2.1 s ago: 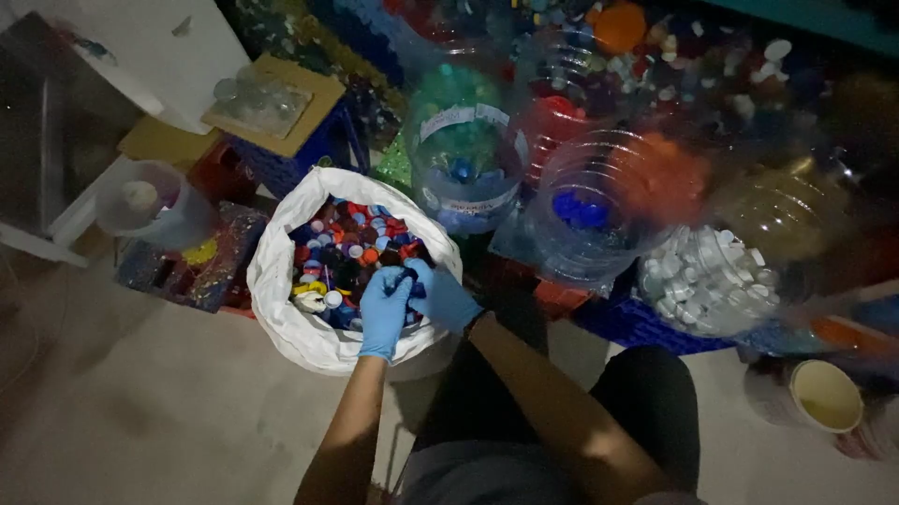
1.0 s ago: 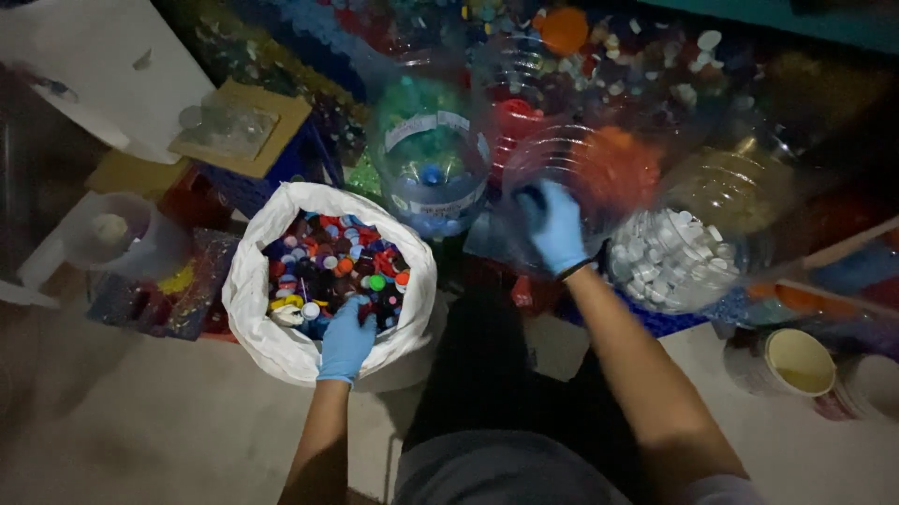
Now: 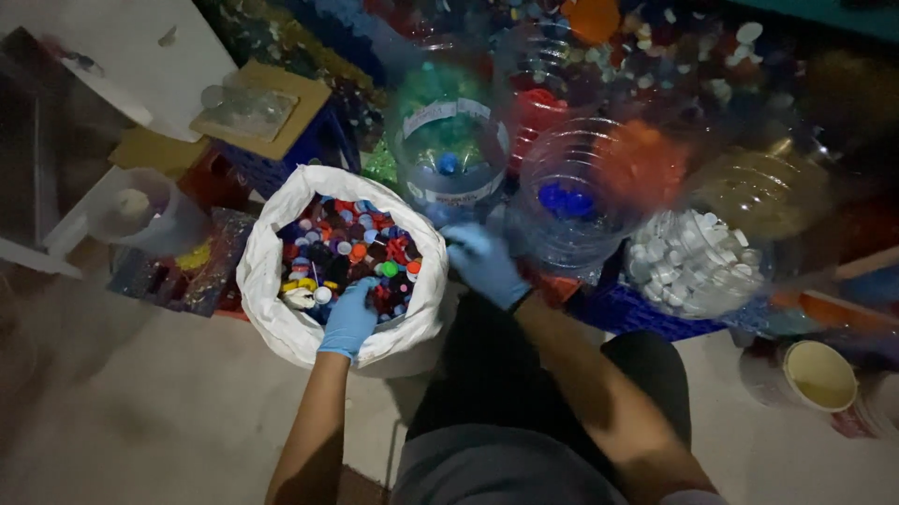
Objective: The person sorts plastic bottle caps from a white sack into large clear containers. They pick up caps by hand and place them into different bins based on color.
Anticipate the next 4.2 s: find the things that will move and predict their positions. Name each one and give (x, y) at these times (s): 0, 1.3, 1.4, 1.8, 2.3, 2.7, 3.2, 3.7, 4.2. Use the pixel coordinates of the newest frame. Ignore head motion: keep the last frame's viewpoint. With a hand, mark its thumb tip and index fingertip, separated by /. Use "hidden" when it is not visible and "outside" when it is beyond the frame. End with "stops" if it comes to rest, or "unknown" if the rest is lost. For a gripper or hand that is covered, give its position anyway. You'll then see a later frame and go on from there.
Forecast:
yellow bottle cap: hidden (381, 317) (383, 313) (398, 284) (393, 283) (379, 281) (373, 284) (363, 280) (359, 282)
left hand: (375, 301)/(378, 283) (370, 319)/(358, 296) (374, 308)/(364, 292) (362, 289)/(364, 280) (382, 288)/(365, 259) (375, 278)/(375, 271) (372, 277)/(376, 272) (368, 275)/(371, 271) (366, 274)/(370, 272)
right hand: (443, 246)/(440, 232) (393, 312)/(404, 315) (381, 305)/(377, 300) (397, 267)/(390, 268) (401, 271)/(406, 275) (390, 294)/(402, 288) (398, 277)/(396, 274) (404, 289)/(398, 266) (406, 273)/(405, 272)

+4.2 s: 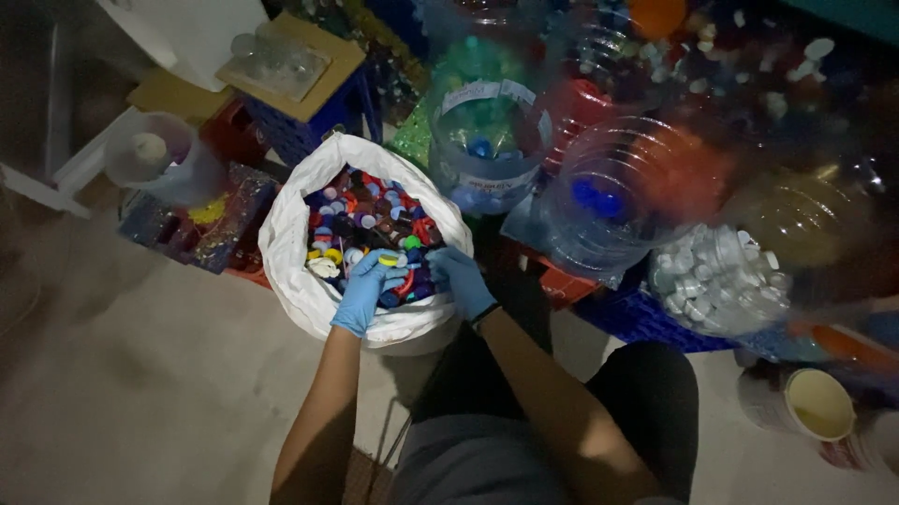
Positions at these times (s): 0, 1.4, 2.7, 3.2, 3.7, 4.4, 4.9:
yellow bottle cap: (388, 261) (407, 293) stops
left hand: (394, 253)/(398, 252) (387, 298)/(382, 301) (452, 280)/(453, 253) (437, 253)/(424, 224) (358, 266)/(361, 268) (355, 269)/(362, 266) (401, 282)/(399, 269)
right hand: (433, 257)/(432, 256) (430, 263)/(427, 263) (441, 226)/(440, 259) (412, 283)/(419, 262) (424, 255)/(444, 275) (437, 243)/(443, 269) (420, 250)/(438, 271)

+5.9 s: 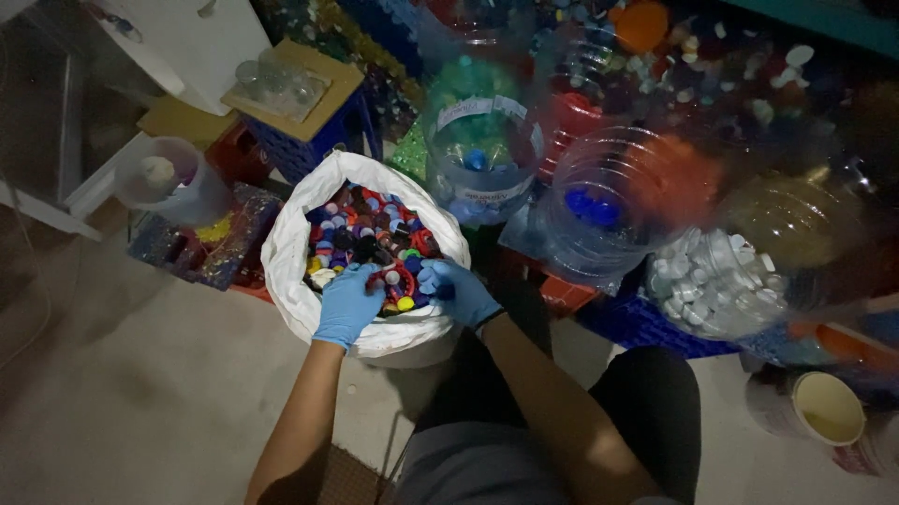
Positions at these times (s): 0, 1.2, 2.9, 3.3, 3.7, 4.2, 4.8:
handful of light blue caps: (431, 281) (433, 281) (508, 123) hidden hidden hidden hidden
left hand: (381, 281)/(380, 272) (385, 279)/(386, 270) (390, 276)/(391, 258) (392, 282)/(398, 268) (397, 297)/(392, 286) (423, 296)/(418, 301) (428, 299)/(425, 291)
right hand: (428, 261)/(425, 265) (433, 257)/(423, 261) (477, 120)/(496, 88) (504, 129)/(491, 117) (473, 150)/(468, 134) (409, 272)/(402, 258) (417, 255)/(412, 248)

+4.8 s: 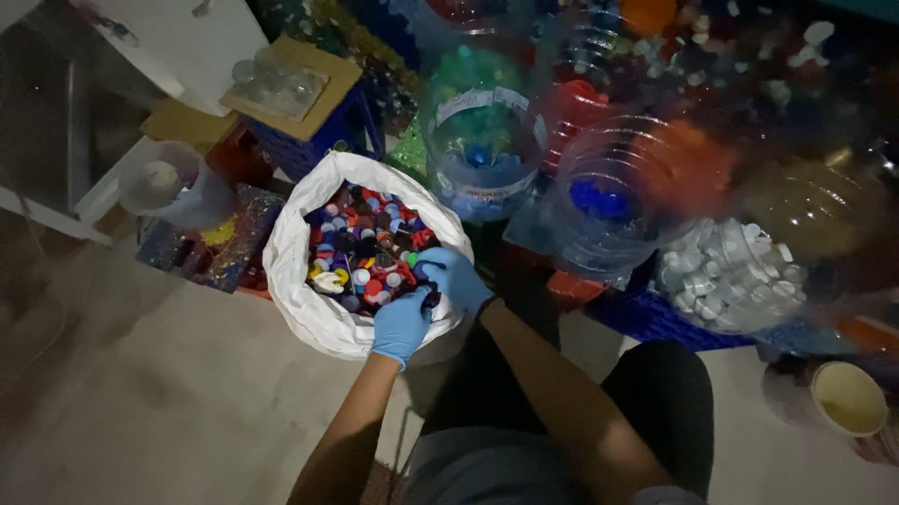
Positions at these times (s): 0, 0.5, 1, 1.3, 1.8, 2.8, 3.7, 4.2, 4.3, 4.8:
handful of dark blue caps: (430, 292) (440, 278) (438, 285) (435, 290) (433, 292) (438, 293) (423, 280) (437, 275) stops
left hand: (430, 305)/(427, 296) (431, 305)/(433, 302) (408, 283)/(407, 275) (427, 284)/(419, 271) (345, 269)/(334, 263) (425, 291)/(426, 285) (384, 285)/(385, 271) (401, 301)/(391, 286) (401, 299)/(392, 289) (409, 299)/(401, 296)
right hand: (417, 261)/(412, 254) (448, 249)/(445, 255) (424, 256)/(411, 267) (422, 258)/(416, 265) (422, 269)/(419, 274) (429, 259)/(431, 263) (406, 288)/(413, 270) (421, 269)/(423, 267) (420, 271)/(423, 269) (429, 290)/(421, 274)

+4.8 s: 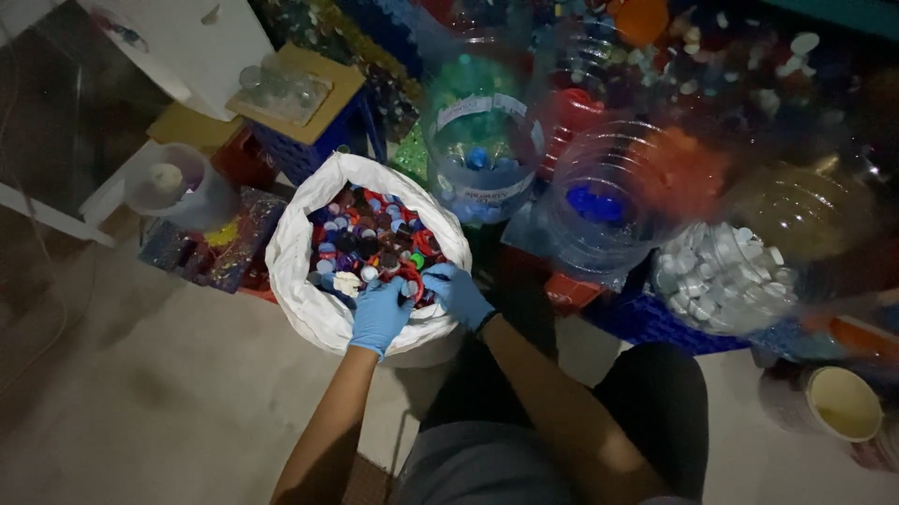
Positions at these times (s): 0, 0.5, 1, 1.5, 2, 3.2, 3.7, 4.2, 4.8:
red plastic handle ring: (409, 283) (409, 283) (413, 287) (408, 277) (382, 267) (394, 245) stops
left hand: (410, 297)/(402, 294) (411, 293)/(401, 291) (412, 297)/(410, 292) (409, 292)/(406, 283) (376, 268)/(373, 255) (401, 290)/(395, 284) (401, 286)/(399, 291) (403, 288)/(400, 289) (422, 273)/(424, 262)
right hand: (429, 290)/(421, 274) (423, 272)/(426, 269) (423, 272)/(425, 272) (434, 271)/(428, 270) (408, 294)/(410, 283) (426, 244)/(425, 245) (426, 248)/(430, 253) (429, 249)/(418, 255) (429, 257)/(424, 259)

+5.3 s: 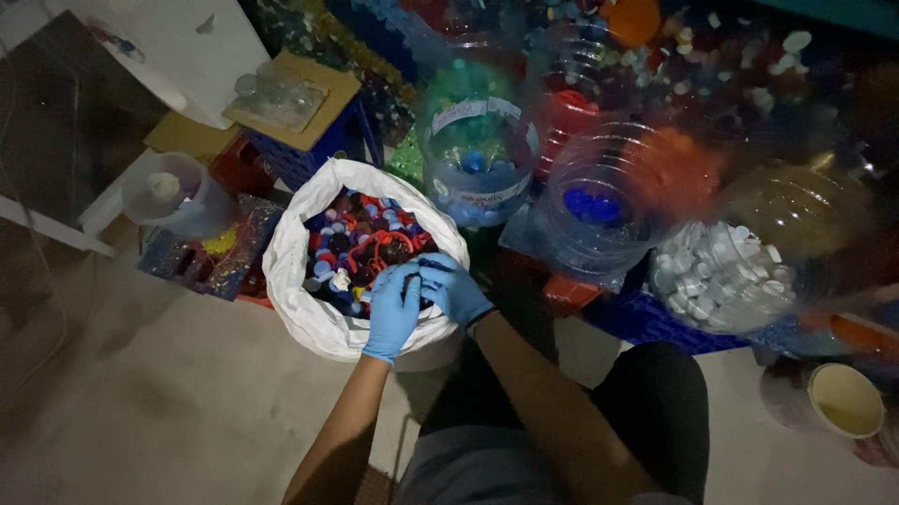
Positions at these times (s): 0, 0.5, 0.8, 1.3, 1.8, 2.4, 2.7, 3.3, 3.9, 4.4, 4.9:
handful of dark blue caps: (431, 276) (472, 238) (613, 175) hidden hidden hidden hidden hidden hidden hidden hidden
red bottle cap: hidden hidden hidden hidden hidden hidden hidden hidden hidden (424, 253) (404, 274)
left hand: (416, 278)/(418, 268) (445, 281)/(437, 253) (438, 279)/(424, 251) (436, 289)/(435, 275) (403, 286)/(408, 276) (383, 310)/(377, 312) (377, 304)/(376, 294) (367, 296)/(369, 287) (361, 285)/(358, 266) (369, 275)/(352, 258) (397, 284)/(386, 262)
right hand: (433, 256)/(420, 254) (483, 238)/(481, 226) (595, 193)/(614, 180) (714, 166)/(688, 150) (648, 164)/(646, 149) (404, 294)/(399, 285) (406, 301)/(406, 298) (400, 284)/(400, 272) (401, 272)/(403, 262) (420, 260)/(421, 243) (391, 273)/(391, 264)

